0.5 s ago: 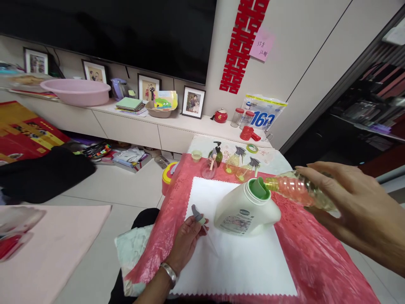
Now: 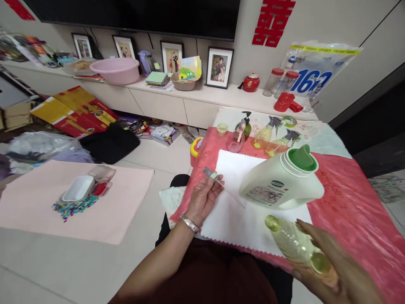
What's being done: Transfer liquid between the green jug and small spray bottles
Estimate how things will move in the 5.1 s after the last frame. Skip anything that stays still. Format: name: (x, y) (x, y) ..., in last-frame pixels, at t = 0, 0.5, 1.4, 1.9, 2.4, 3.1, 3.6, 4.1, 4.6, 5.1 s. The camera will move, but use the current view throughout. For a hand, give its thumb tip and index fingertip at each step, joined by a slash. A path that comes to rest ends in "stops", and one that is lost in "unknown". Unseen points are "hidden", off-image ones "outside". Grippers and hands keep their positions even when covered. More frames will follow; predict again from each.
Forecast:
clear yellow ribbed spray bottle: (301, 249) (266, 231) (254, 223) (254, 224) (252, 225) (249, 229) (247, 230) (246, 230) stops
gray trigger spray head with tube: (212, 175) (206, 175) (228, 188) (229, 189) (229, 188) (230, 185) stops
left hand: (214, 178)/(216, 176) (210, 179)/(212, 175) (234, 200)/(234, 190) (236, 201)/(236, 191) (235, 203)/(238, 193) (237, 203)/(235, 190) (238, 202)/(236, 192) (237, 204)/(236, 191) stops
right hand: (291, 261)/(295, 225) (263, 242)/(272, 213) (251, 231)/(260, 204) (252, 233)/(260, 207) (251, 235)/(257, 210) (256, 235)/(252, 211) (255, 234)/(249, 210) (254, 235)/(247, 210) stops

